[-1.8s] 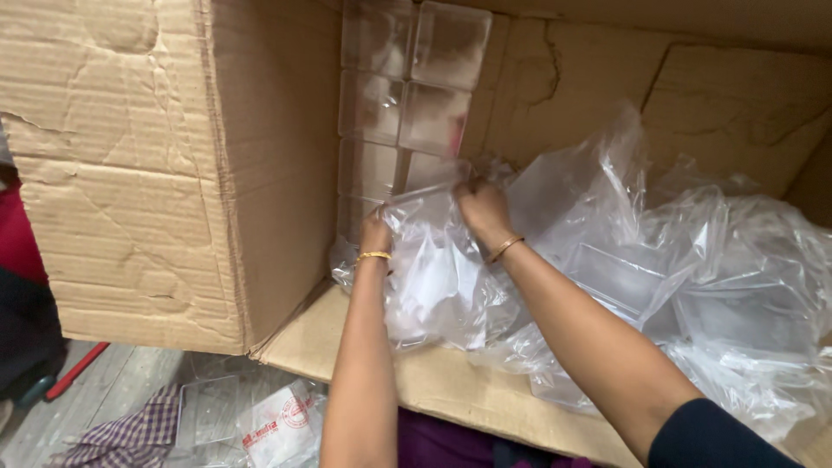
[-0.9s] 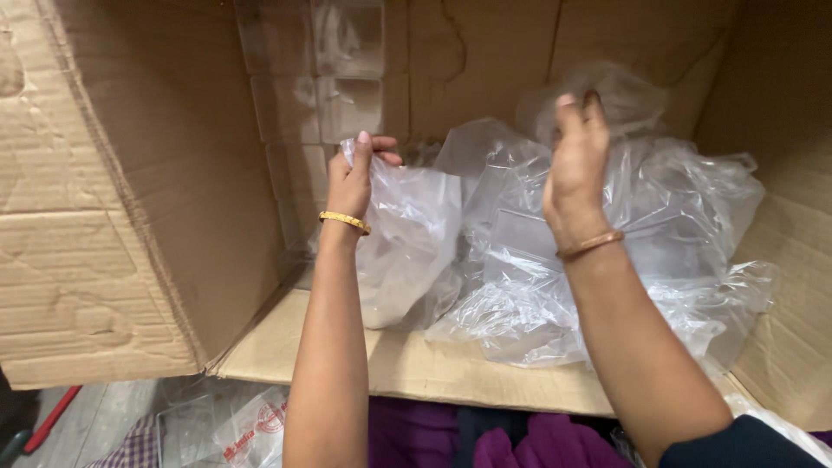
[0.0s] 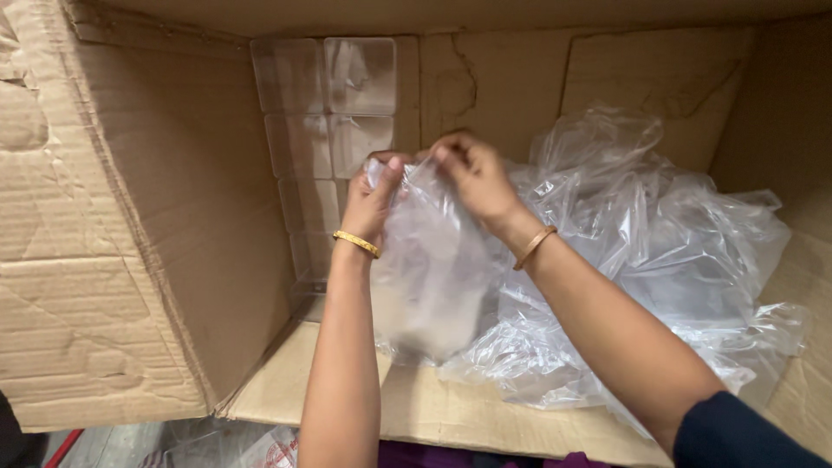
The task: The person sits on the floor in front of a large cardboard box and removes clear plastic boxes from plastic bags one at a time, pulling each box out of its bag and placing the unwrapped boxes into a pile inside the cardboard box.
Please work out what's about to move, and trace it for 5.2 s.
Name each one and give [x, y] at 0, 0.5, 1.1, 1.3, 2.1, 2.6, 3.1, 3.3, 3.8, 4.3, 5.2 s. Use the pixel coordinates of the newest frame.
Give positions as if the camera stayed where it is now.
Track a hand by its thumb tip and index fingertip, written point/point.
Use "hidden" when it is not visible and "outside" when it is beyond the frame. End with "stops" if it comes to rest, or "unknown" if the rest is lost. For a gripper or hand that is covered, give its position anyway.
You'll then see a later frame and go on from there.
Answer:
bunch of clear plastic bags: [426, 260] [390, 218] [349, 170] [345, 160] [369, 221] [348, 252] [353, 225] [355, 224] [377, 223] [364, 224] [339, 221]
clear plastic box: [360, 75] [360, 75] [360, 75] [373, 73] [387, 154] [417, 217] [476, 204] [474, 217] [474, 217] hidden hidden
clear plastic box: [361, 143] [361, 143] [361, 143] [361, 143] [361, 143] [361, 143] [361, 143] [361, 143] [361, 143] [361, 143] [324, 147]
left hand: [398, 162]/[405, 171] [380, 145]/[374, 135] [321, 79]/[324, 22] [329, 63]/[324, 15] [350, 119]/[345, 109] [380, 154]/[384, 143] [334, 125]/[336, 110] [350, 127]/[351, 110] [360, 141]/[365, 147] [341, 150]/[329, 146] [276, 124]/[288, 123]
right hand: [438, 154]/[434, 156] [460, 89]/[451, 89] [404, 72]/[382, 14] [412, 74]/[393, 32] [412, 122]/[415, 107] [399, 138]/[376, 162] [466, 100]/[490, 87] [373, 127]/[382, 117] [408, 121]/[398, 121] [407, 111]/[399, 106] [359, 113]/[351, 111]

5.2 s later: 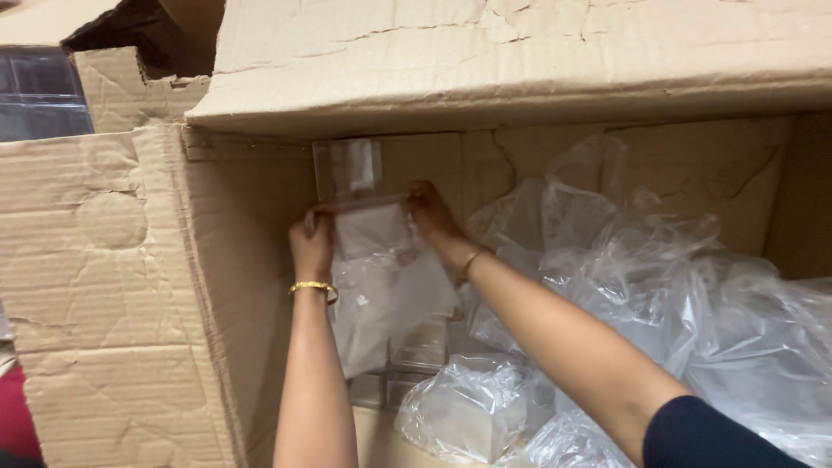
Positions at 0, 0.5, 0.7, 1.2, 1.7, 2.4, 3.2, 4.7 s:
bunch of clear plastic bags: [383, 299] [379, 312] [374, 313] [367, 308] [397, 296] [393, 293] [378, 252] [414, 399]
clear plastic box: [374, 231] [383, 255] [390, 313] [469, 241] hidden hidden hidden hidden
clear plastic box: [347, 169] [347, 169] [347, 169] [347, 169] [347, 169] [347, 169] [354, 163] [414, 361]
left hand: [328, 208]/[339, 206] [347, 213]/[350, 205] [363, 198]/[366, 196] [327, 205]/[356, 212] [359, 226]/[366, 218] [361, 220]/[370, 229] [328, 152]/[323, 164] [390, 221]/[394, 227]
right hand: [405, 196]/[398, 194] [391, 220]/[388, 222] [392, 227]/[373, 253] [468, 190]/[472, 181] [405, 233]/[404, 231] [405, 189]/[403, 190] [376, 144]/[358, 118] [393, 283]/[387, 308]

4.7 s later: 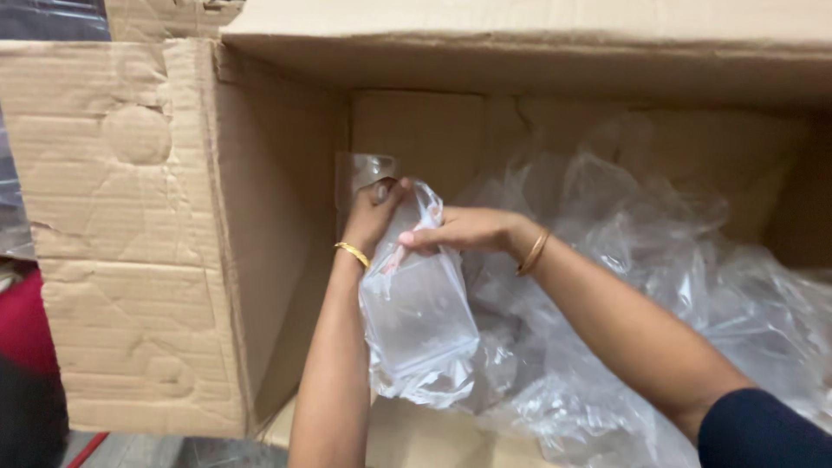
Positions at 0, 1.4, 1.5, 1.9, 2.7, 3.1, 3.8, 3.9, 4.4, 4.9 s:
bunch of clear plastic bags: [410, 351] [412, 306] [413, 295] [406, 258] [414, 297] [425, 278] [406, 306] [411, 308] [420, 304] [412, 339]
clear plastic box: [365, 175] [365, 175] [365, 175] [379, 180] [411, 238] [425, 233] [512, 408] stops
left hand: [403, 179]/[406, 186] [364, 210]/[371, 225] [354, 194]/[353, 210] [349, 158]/[336, 156] [367, 201]/[372, 207] [369, 184]/[378, 197] [411, 229]/[416, 200] [415, 228]/[420, 197] [397, 235]/[401, 214] [369, 282]/[390, 277]
right hand: [406, 233]/[396, 260] [446, 197]/[440, 212] [456, 172]/[452, 182] [412, 159]/[390, 140] [426, 181]/[428, 184] [446, 159]/[430, 159] [501, 279]/[495, 275] [467, 243]/[456, 212] [445, 228]/[441, 230] [453, 281]/[454, 290]

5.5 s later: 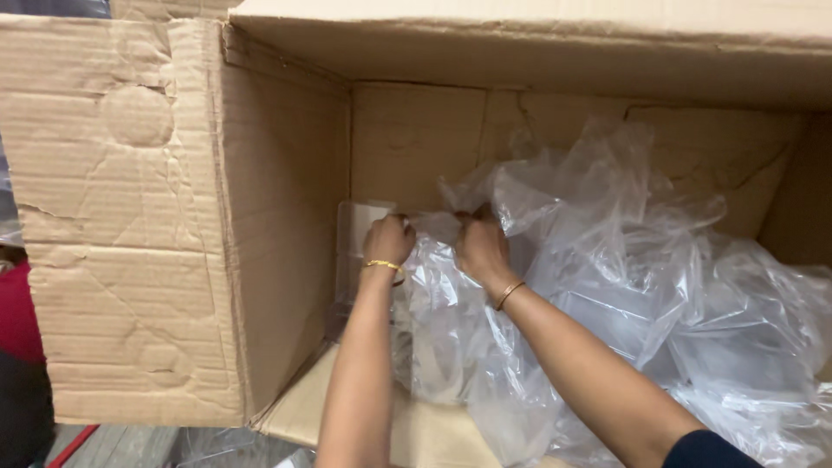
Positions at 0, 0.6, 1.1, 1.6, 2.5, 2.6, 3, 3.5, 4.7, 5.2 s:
bunch of clear plastic bags: [435, 319] [434, 316] [405, 306] [385, 291] [405, 323] [404, 322] [376, 297] [373, 360] [394, 384] [388, 385]
clear plastic box: [435, 237] [433, 245] [407, 226] [395, 218] [402, 250] [402, 248] [402, 309] [506, 187] [617, 144] [617, 144]
left hand: [411, 227]/[406, 219] [391, 216]/[393, 218] [361, 222]/[350, 193] [355, 227]/[346, 193] [361, 235]/[363, 229] [363, 235]/[365, 231] [367, 199]/[370, 200] [321, 315]/[321, 311] [343, 318]/[329, 315] [353, 317]/[329, 322]
right hand: [463, 233]/[455, 214] [467, 234]/[455, 217] [433, 186]/[422, 173] [422, 177]/[409, 165] [410, 209]/[407, 207] [411, 209]/[408, 209] [392, 284]/[384, 288] [604, 113]/[576, 117] [433, 299]/[442, 255] [445, 286]/[451, 247]

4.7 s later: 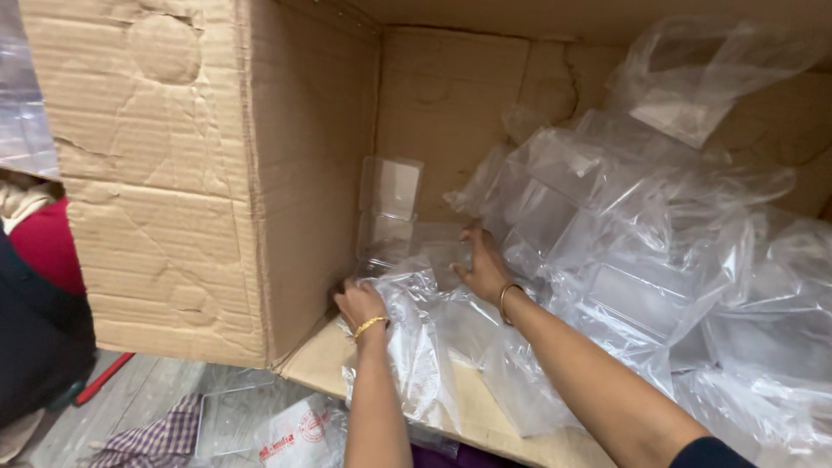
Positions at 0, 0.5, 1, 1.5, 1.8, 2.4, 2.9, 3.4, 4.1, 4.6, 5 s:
bunch of clear plastic bags: [410, 344] [404, 345] [394, 357] [410, 368] [422, 409] [414, 413] [421, 438] [407, 456] outside outside [492, 466]
clear plastic box: [439, 250] [446, 236] [440, 327] [491, 260] [569, 244] [542, 407] [540, 421] outside stops
clear plastic box: hidden hidden [389, 287] [419, 301] [460, 342] [454, 329] stops
left hand: [362, 278]/[349, 274] [373, 277]/[349, 280] [370, 279]/[347, 273] [384, 310]/[381, 276] [443, 347]/[432, 304] [416, 343]/[424, 309] [457, 372]/[457, 324] [420, 400]/[417, 350] [481, 403]/[488, 384] [451, 412]/[449, 423] [458, 378]/[435, 379]
right hand: [453, 266]/[466, 222] [467, 253]/[477, 214] [449, 338]/[463, 293] [504, 279]/[531, 237] [563, 247]/[598, 214] [519, 351]/[514, 301] [520, 388]/[526, 331] [574, 402]/[573, 344] [531, 418]/[518, 400] [552, 425]/[557, 444] [569, 394]/[559, 382]

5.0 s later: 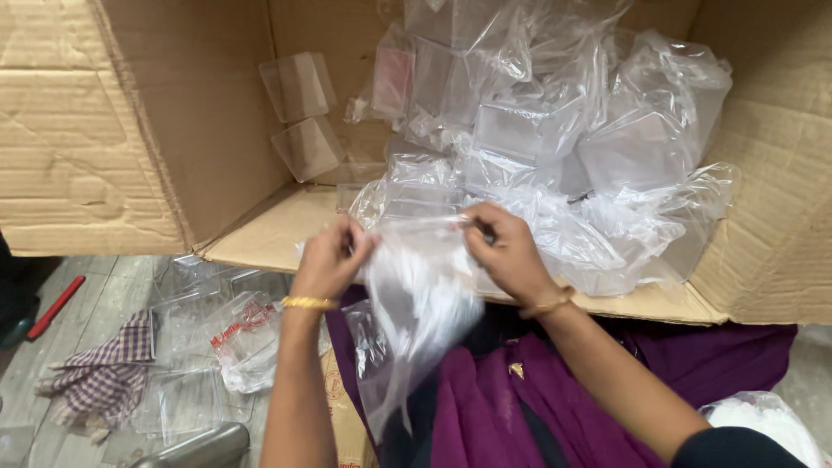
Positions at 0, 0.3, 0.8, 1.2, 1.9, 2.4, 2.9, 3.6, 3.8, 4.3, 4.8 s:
bunch of clear plastic bags: [413, 306] [397, 296] [404, 262] [379, 297] [426, 224] [412, 234] [419, 290] [341, 269] [345, 268] [330, 272] [313, 292]
clear plastic box: [421, 208] [420, 205] [424, 222] [432, 290] [629, 169] stops
clear plastic box: [361, 192] [361, 192] [361, 192] [361, 192] [361, 192] [361, 192] [361, 192] [317, 205] [316, 209] [314, 249] [314, 264]
left hand: [379, 243]/[360, 248] [374, 224]/[379, 208] [381, 200]/[385, 193] [407, 149]/[408, 149] [407, 138]/[413, 127] [352, 168]/[363, 176] [382, 212]/[380, 212] [281, 230]/[284, 213] [285, 230]/[281, 228] [267, 247]/[272, 238] [268, 244]/[282, 245]
right hand: [471, 235]/[463, 228] [464, 228]/[453, 208] [458, 181]/[457, 183] [435, 196]/[412, 195] [468, 143]/[460, 118] [471, 165]/[459, 189] [461, 205]/[454, 197] [367, 210]/[354, 188] [376, 210]/[351, 189] [348, 203]/[352, 206] [337, 211]/[333, 226]

